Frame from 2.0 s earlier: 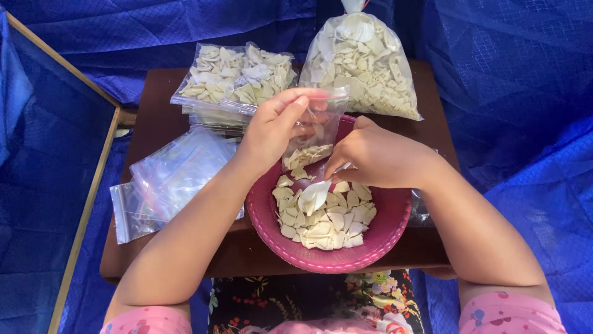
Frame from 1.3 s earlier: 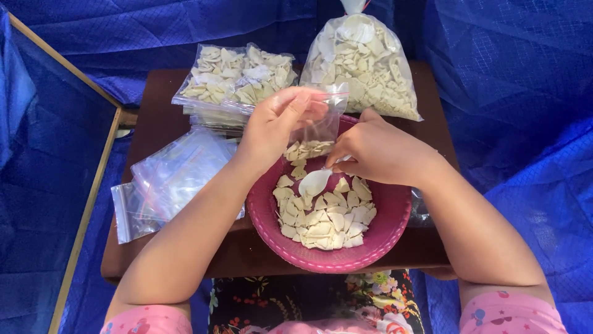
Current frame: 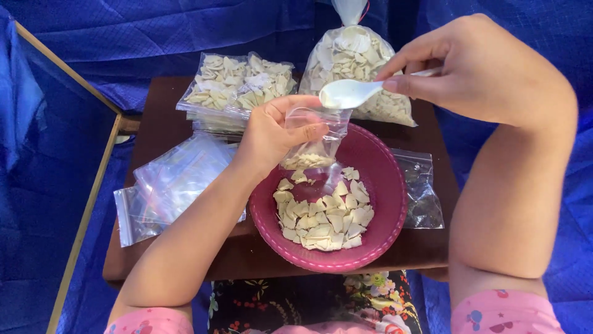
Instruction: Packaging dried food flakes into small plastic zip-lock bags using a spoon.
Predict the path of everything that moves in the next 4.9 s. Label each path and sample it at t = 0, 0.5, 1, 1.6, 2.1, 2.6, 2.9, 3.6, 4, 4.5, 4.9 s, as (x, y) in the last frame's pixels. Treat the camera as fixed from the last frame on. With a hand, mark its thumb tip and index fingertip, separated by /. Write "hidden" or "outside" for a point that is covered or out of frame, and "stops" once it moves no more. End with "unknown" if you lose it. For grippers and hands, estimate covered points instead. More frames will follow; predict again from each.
white plastic spoon: (369, 89) (350, 101) (356, 101) (353, 101) (372, 140) (321, 164) (309, 178) (322, 180) (366, 103) (363, 102) (369, 98)
small clear zip-lock bag partly filled with flakes: (313, 138) (315, 140) (313, 135) (314, 131) (304, 122) (310, 129) (310, 128) (316, 130) (313, 142) (317, 149) (318, 147)
left hand: (320, 134)/(318, 102) (320, 129)/(318, 103) (319, 123)/(318, 102) (315, 117)/(316, 105) (297, 100)/(298, 92) (311, 103)/(309, 95) (309, 101)/(308, 92) (311, 109)/(310, 99) (321, 133)/(319, 98) stops
right hand: (400, 86)/(387, 76) (372, 107)/(363, 95) (378, 91)/(367, 90) (377, 89)/(369, 89) (403, 137)/(399, 134) (346, 156)/(341, 165) (332, 169)/(322, 172) (348, 174)/(336, 173) (396, 103)/(389, 93) (393, 107)/(387, 88) (399, 103)/(389, 81)

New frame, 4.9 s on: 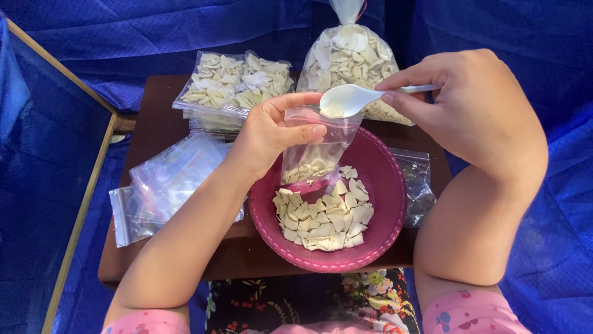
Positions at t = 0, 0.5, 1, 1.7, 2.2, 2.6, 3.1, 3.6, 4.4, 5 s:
white plastic spoon: (367, 96) (352, 111) (335, 129) (324, 131) (345, 129) (348, 128) (349, 160) (358, 109) (325, 179) (304, 183)
small clear zip-lock bag partly filled with flakes: (316, 146) (317, 140) (314, 139) (307, 140) (318, 136) (321, 143) (324, 147) (320, 130) (318, 128) (313, 125)
left hand: (317, 136)/(320, 97) (317, 124)/(318, 99) (319, 124)/(313, 99) (315, 120)/(310, 99) (308, 107)/(306, 98) (320, 116)/(313, 106) (315, 117)/(310, 108) (315, 114)/(320, 106) (315, 111)/(325, 108) (311, 101)/(320, 103)
right hand: (397, 102)/(388, 80) (380, 117)/(370, 97) (359, 120)/(356, 116) (338, 117)/(350, 118) (360, 107)/(369, 110) (366, 106)/(378, 111) (365, 146)/(371, 147) (380, 116)/(391, 89) (336, 163)/(346, 168) (316, 166)/(325, 175)

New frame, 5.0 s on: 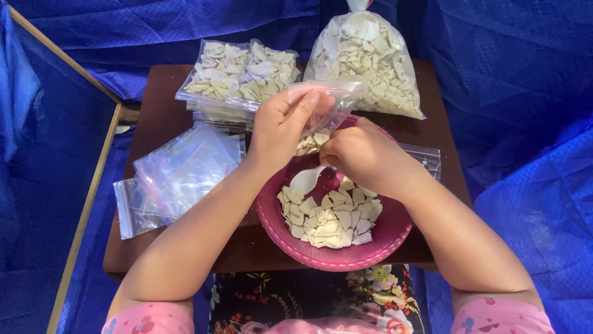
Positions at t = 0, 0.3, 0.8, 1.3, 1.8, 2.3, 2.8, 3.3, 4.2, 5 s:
white plastic spoon: (311, 176) (308, 176) (310, 177) (313, 178) (307, 180) (302, 179) (312, 161) (319, 163) (310, 176) (323, 187)
left hand: (322, 91)/(330, 94) (323, 98)/(322, 91) (325, 100)/(323, 91) (320, 94)/(323, 89) (325, 100)/(327, 90) (333, 114)/(321, 82) (323, 93)/(324, 87) (308, 90)/(323, 89) (321, 105)/(322, 86) (318, 92)/(323, 86)
right hand: (324, 159)/(333, 168) (328, 158)/(329, 165) (334, 160)/(331, 164) (333, 163)/(331, 165) (328, 163)/(330, 169) (325, 162)/(323, 169) (333, 149)/(334, 149) (334, 151)/(341, 151) (331, 166)/(326, 169) (345, 167)/(339, 175)

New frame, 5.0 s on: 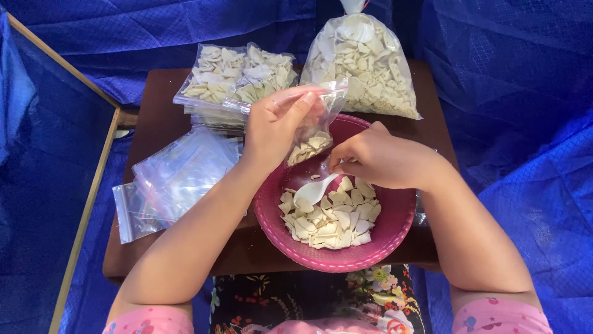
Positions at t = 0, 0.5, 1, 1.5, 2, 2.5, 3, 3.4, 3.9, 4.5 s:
white plastic spoon: (319, 188) (357, 115) (355, 94) (327, 108) (334, 101) (322, 101) (317, 102) (378, 66) (341, 148) (309, 176)
small clear zip-lock bag partly filled with flakes: (313, 124) (313, 138) (321, 147) (321, 137) (329, 130) (321, 128) (316, 124) (320, 122) (306, 114) (310, 115)
left hand: (311, 95)/(316, 89) (323, 129)/(324, 92) (328, 138)/(331, 102) (324, 122)/(328, 84) (327, 127)/(332, 91) (326, 117)/(330, 100) (324, 119)/(334, 105) (321, 110)/(326, 93) (303, 92)/(310, 88) (304, 93)/(311, 90)
right hand: (339, 168)/(334, 176) (402, 103)/(386, 101) (403, 83)/(392, 78) (345, 121)/(345, 103) (354, 105)/(357, 96) (350, 98)/(343, 89) (339, 99)/(346, 89) (395, 68)/(409, 59) (360, 135)/(360, 139) (327, 165)/(326, 167)

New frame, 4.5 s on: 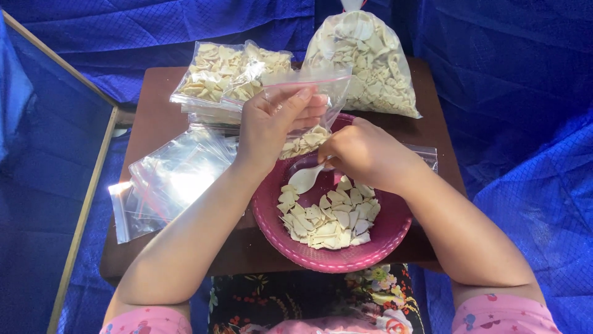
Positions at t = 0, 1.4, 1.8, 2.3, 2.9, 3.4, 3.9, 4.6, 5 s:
white plastic spoon: (310, 175) (378, 86) (370, 92) (353, 104) (331, 105) (351, 84) (360, 124) (341, 214) (348, 180)
small clear zip-lock bag partly filled with flakes: (311, 113) (320, 134) (324, 137) (326, 131) (327, 134) (323, 132) (315, 118) (321, 122) (321, 120)
left hand: (305, 92)/(312, 88) (329, 130)/(325, 80) (331, 129)/(329, 84) (327, 119)/(329, 88) (322, 113)/(324, 89) (319, 108)/(322, 90) (310, 95)/(312, 88) (320, 98)/(319, 91) (318, 96)/(318, 89)
right hand: (328, 164)/(327, 166) (418, 87)/(408, 76) (409, 90)/(396, 75) (392, 100)/(381, 97) (345, 115)/(350, 93) (365, 78)/(381, 75) (387, 112)/(383, 116) (354, 215)/(354, 217) (374, 174)/(368, 176)

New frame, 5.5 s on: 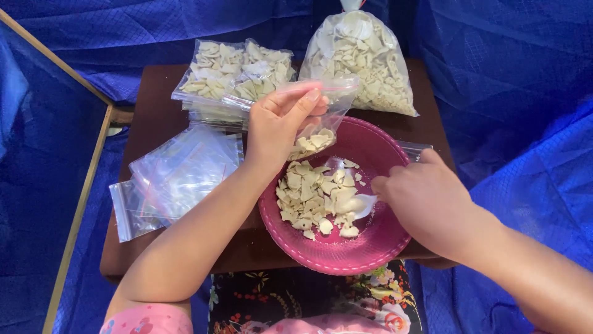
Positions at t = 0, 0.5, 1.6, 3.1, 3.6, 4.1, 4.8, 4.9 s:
white plastic spoon: (363, 204) (319, 195) (340, 185) (343, 187) (369, 131) (356, 78) (357, 80) (355, 87)
left hand: (314, 98)/(317, 87) (319, 94)/(319, 88) (317, 94)/(318, 84) (318, 95)/(321, 86) (323, 107)/(321, 85) (326, 126)/(321, 82) (316, 99)/(317, 88) (315, 98)/(317, 87)
right hand: (387, 196)/(390, 196) (332, 195)/(329, 193) (360, 181)/(352, 185) (368, 182)/(360, 181) (405, 133)/(386, 123) (400, 76)/(380, 72) (398, 70)/(382, 69) (389, 84)/(377, 75)

